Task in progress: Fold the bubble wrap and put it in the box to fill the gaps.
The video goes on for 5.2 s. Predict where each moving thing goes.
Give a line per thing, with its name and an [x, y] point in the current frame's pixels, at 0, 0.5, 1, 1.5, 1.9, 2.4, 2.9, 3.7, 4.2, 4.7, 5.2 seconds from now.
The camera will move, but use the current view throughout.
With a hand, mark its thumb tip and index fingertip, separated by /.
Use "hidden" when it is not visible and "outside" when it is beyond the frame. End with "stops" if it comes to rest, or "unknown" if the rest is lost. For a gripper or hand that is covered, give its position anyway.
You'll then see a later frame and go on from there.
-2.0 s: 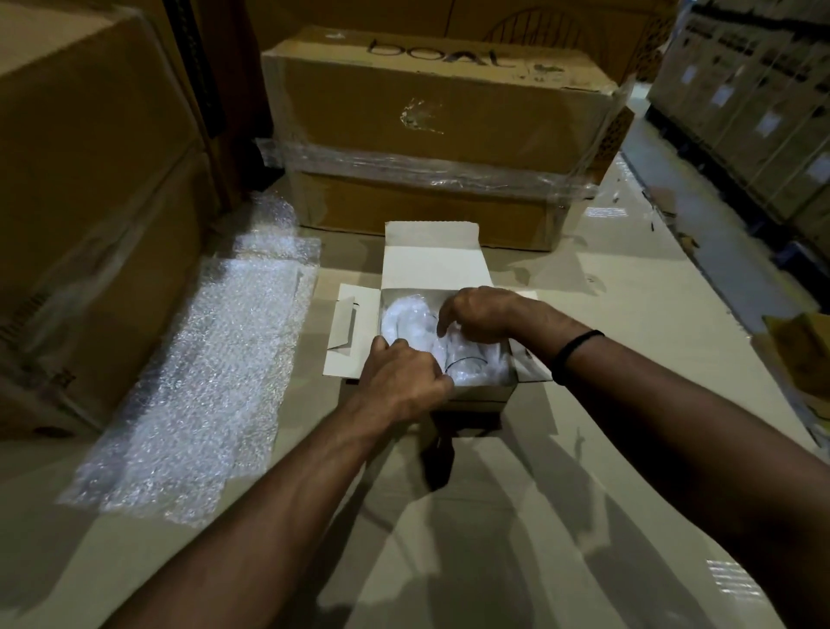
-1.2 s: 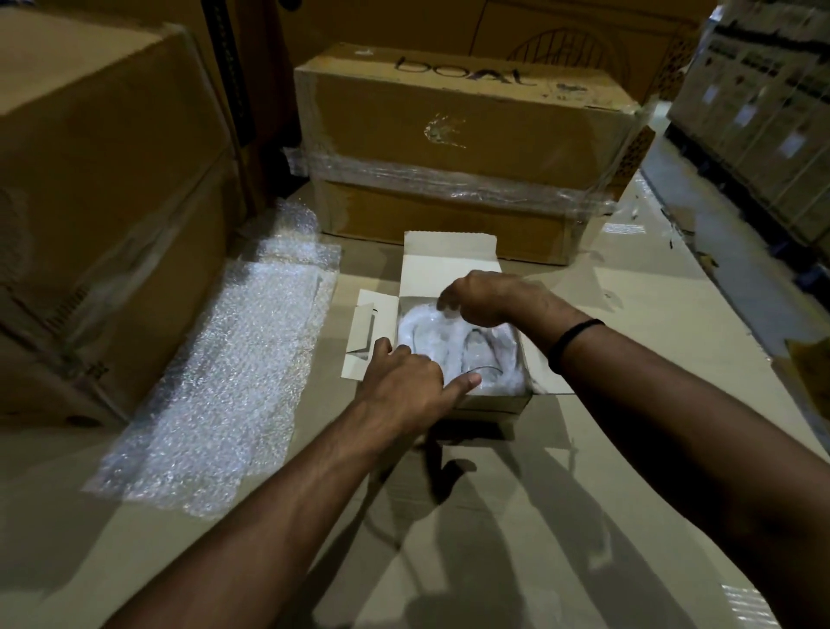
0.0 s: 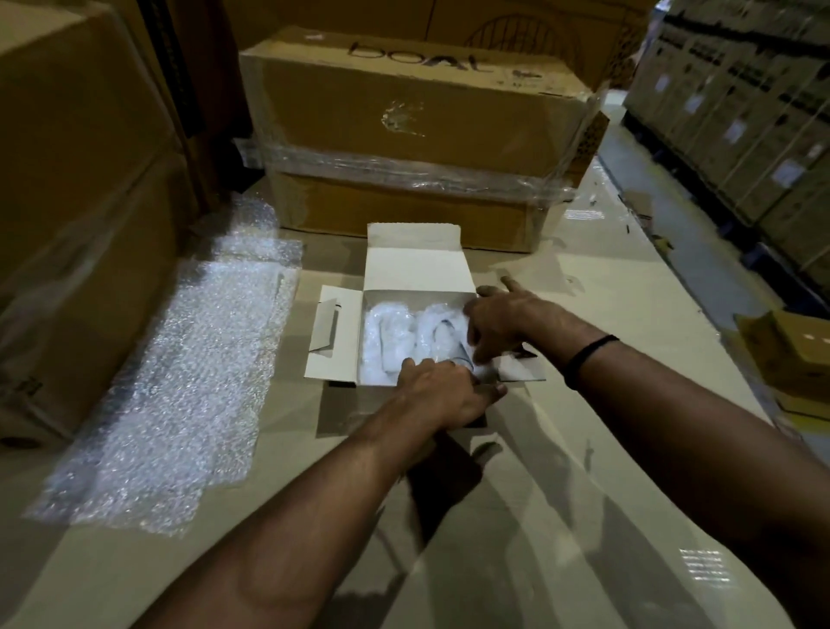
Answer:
bubble wrap sheet: [172, 389] [172, 389] [172, 389] [172, 389] [172, 389] [176, 385] [165, 387] [345, 508] [409, 483] [419, 502] [443, 502]
left hand: [507, 380]/[473, 384] [466, 380]/[417, 402] [453, 377]/[397, 405] [435, 388]/[387, 374] [441, 385]/[402, 357] [207, 465]/[204, 448] [174, 446]/[184, 442] [281, 503]/[296, 462] [259, 468]/[252, 464] [271, 504]/[265, 474] [376, 529]/[380, 477]
right hand: [474, 361]/[474, 344] [476, 375]/[478, 342] [452, 309]/[425, 319] [429, 295]/[411, 300] [403, 301]/[373, 306] [282, 364]/[256, 339] [233, 446]/[239, 440] [405, 455]/[376, 466] [417, 463]/[415, 417] [404, 471]/[403, 461] [461, 458]/[465, 426]

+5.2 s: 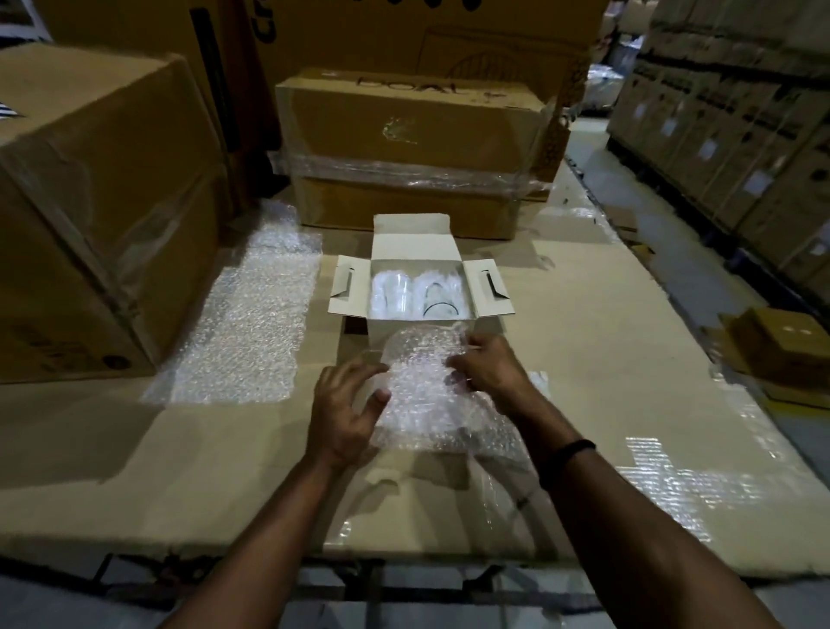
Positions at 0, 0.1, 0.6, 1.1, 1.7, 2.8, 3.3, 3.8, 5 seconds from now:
bubble wrap sheet: [434, 393] [450, 395] [460, 406] [453, 401] [423, 379] [401, 404] [403, 407] [383, 372] [361, 360]
left hand: [385, 381]/[386, 366] [402, 380]/[405, 366] [428, 390]/[405, 371] [417, 403]/[405, 401] [392, 383]/[383, 355] [384, 402]/[393, 371] [382, 427]/[384, 379] [351, 372]/[358, 363] [347, 344]/[351, 332]
right hand: [448, 364]/[451, 344] [488, 368]/[486, 352] [498, 395]/[505, 364] [479, 391]/[487, 356] [459, 366]/[461, 359] [422, 415]/[429, 371] [442, 442]/[448, 388] [423, 379]/[426, 380] [395, 355]/[381, 362]

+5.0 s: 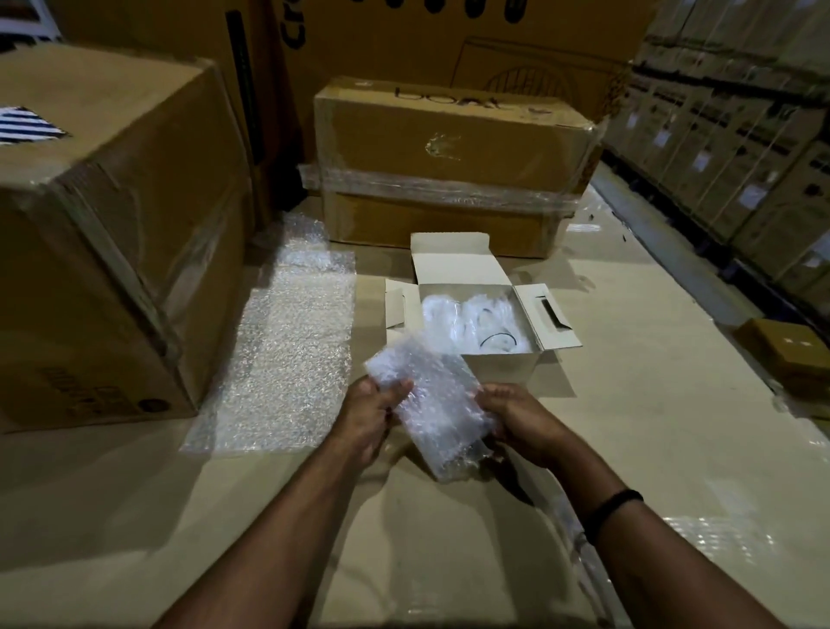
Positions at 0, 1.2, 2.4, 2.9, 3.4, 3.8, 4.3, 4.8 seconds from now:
bubble wrap sheet: [436, 405] [465, 408] [473, 319] [474, 323] stops
left hand: [414, 384]/[414, 369] [417, 400]/[406, 374] [435, 320]/[430, 304] [435, 314]/[455, 280] [453, 297]/[462, 285] [447, 278]/[448, 277] [459, 294]/[463, 297] [429, 302]/[441, 292]
right hand: [468, 396]/[457, 406] [520, 396]/[521, 395] [517, 330]/[509, 306] [508, 312]/[490, 286] [497, 301]/[480, 293] [523, 289]/[503, 284] [502, 303]/[487, 298] [507, 307]/[500, 307]

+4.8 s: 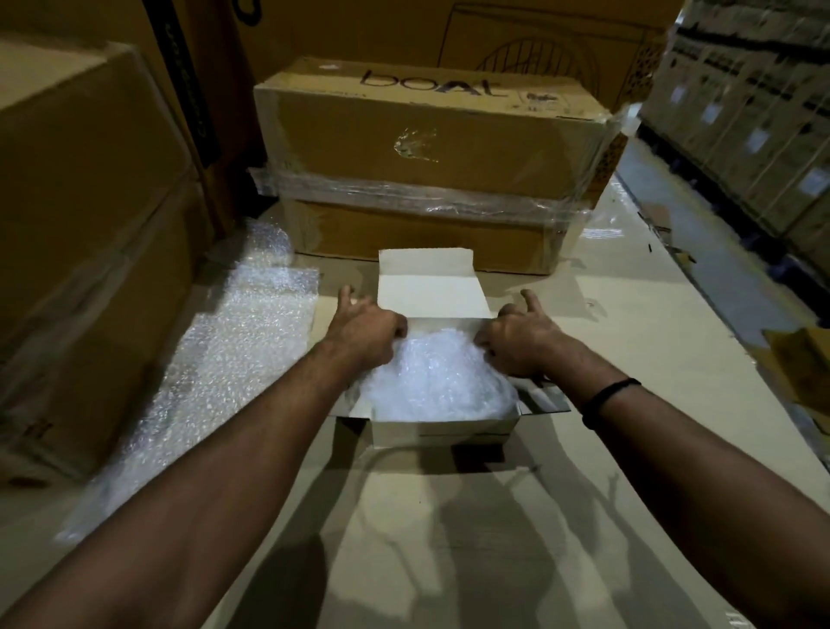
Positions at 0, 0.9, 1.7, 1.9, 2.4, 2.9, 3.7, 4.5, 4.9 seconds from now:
left hand: [386, 344]/[404, 330] [385, 365]/[383, 348] [434, 412]/[397, 378] [438, 411]/[402, 369] [389, 410]/[388, 350] [394, 406]/[426, 323] [394, 400]/[395, 323] [436, 404]/[398, 329] [407, 405]/[392, 370]
right hand: [483, 353]/[478, 349] [489, 391]/[497, 378] [468, 409]/[489, 374] [460, 405]/[485, 365] [495, 408]/[494, 378] [481, 403]/[451, 326] [501, 414]/[474, 340] [455, 403]/[476, 361] [457, 407]/[434, 379]

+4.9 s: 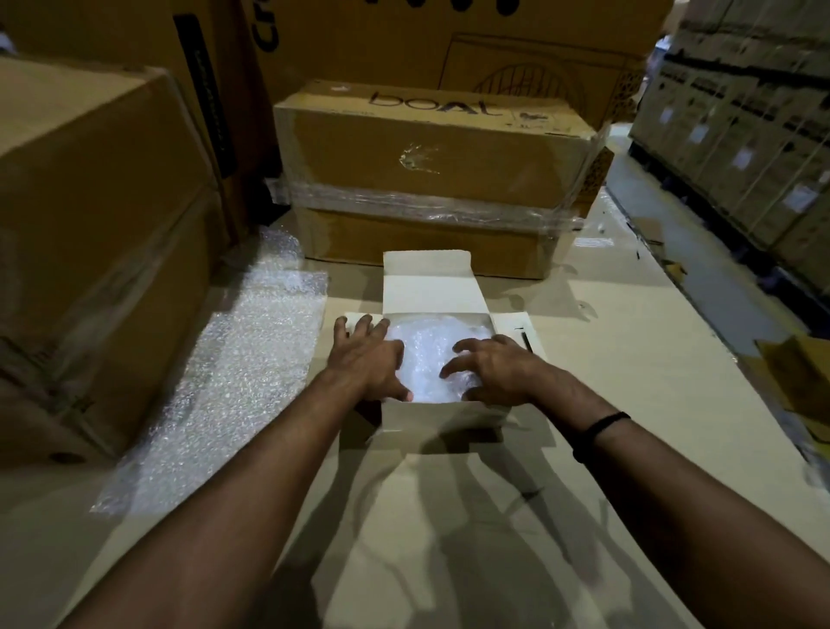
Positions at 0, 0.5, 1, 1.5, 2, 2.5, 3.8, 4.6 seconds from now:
bubble wrap sheet: [231, 385] [231, 385] [231, 385] [231, 385] [231, 385] [240, 398] [456, 509] [416, 508]
left hand: [413, 392]/[398, 361] [416, 396]/[410, 342] [415, 392]/[404, 345] [396, 386]/[388, 366] [275, 414]/[281, 404] [249, 458]/[249, 463] [393, 507]/[388, 504] [331, 538]/[304, 500]
right hand: [458, 393]/[437, 369] [468, 396]/[440, 339] [460, 391]/[445, 334] [492, 392]/[494, 373] [384, 449]/[382, 436] [281, 474]/[322, 454] [588, 494]/[558, 460] [596, 507]/[559, 431]

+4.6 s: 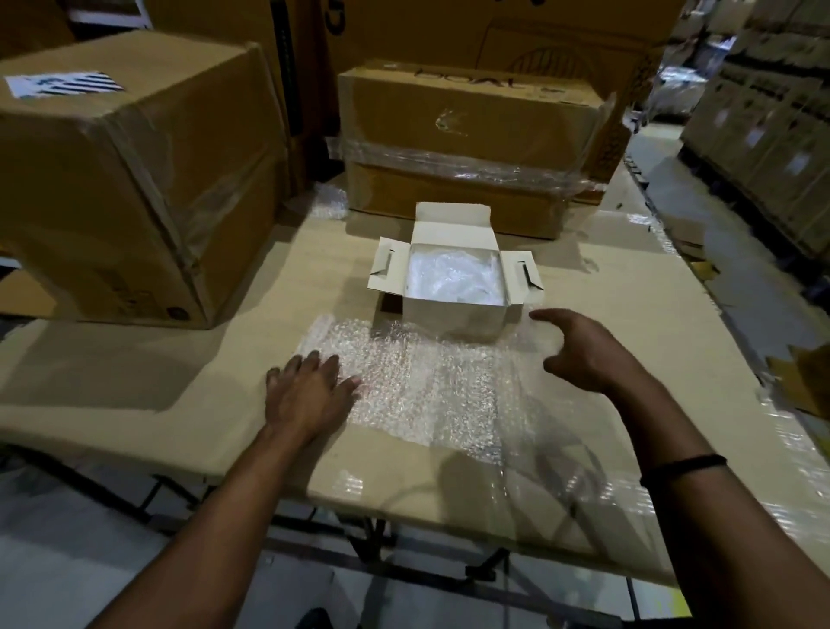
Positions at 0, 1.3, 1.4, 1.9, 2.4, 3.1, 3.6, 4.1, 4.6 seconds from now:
small white cardboard box: [454, 279] [454, 279] [454, 279] [454, 279] [454, 279] [454, 279] [456, 281] [445, 310] [439, 316]
bubble wrap sheet: [421, 389] [339, 372] [337, 371] [361, 380] [397, 384] [450, 310] [455, 299] [443, 333] [443, 339]
left hand: [356, 378]/[339, 359] [281, 351]/[277, 335] [277, 350]/[274, 311] [322, 354]/[331, 348] [399, 307]/[407, 284] [414, 235]/[409, 242] [423, 243]/[417, 250] [412, 266]/[401, 280] [409, 276]/[419, 261]
right hand: [553, 363]/[534, 314] [345, 371]/[377, 344] [356, 372]/[387, 344] [411, 381]/[422, 386] [436, 321]/[431, 308] [495, 256]/[494, 262] [484, 249]/[488, 259] [484, 284]/[489, 295] [484, 289]/[483, 267]

